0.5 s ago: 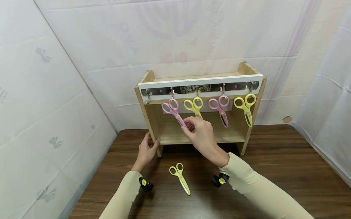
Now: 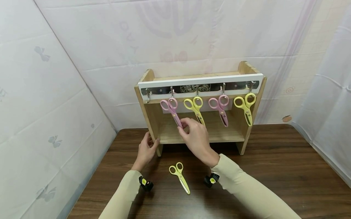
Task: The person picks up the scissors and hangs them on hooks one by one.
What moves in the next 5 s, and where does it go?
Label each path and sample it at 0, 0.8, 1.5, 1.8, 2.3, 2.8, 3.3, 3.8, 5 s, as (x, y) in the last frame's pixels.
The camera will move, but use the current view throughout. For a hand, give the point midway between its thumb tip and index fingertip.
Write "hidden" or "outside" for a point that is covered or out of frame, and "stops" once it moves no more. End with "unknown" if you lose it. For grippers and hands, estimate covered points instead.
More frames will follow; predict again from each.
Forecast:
yellow craft scissors: (180, 176) (180, 176) (180, 176) (180, 176) (180, 176) (180, 176) (181, 177) (183, 179) (197, 172)
right hand: (174, 125) (174, 124) (179, 137) (179, 154) (176, 173) (175, 180) (177, 182) (185, 183) (200, 176)

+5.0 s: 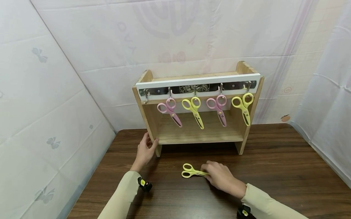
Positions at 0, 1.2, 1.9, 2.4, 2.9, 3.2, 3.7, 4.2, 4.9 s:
yellow craft scissors: (195, 172) (185, 155) (153, 127) (150, 116) stops
right hand: (199, 176) (189, 157) (159, 134) (153, 127) stops

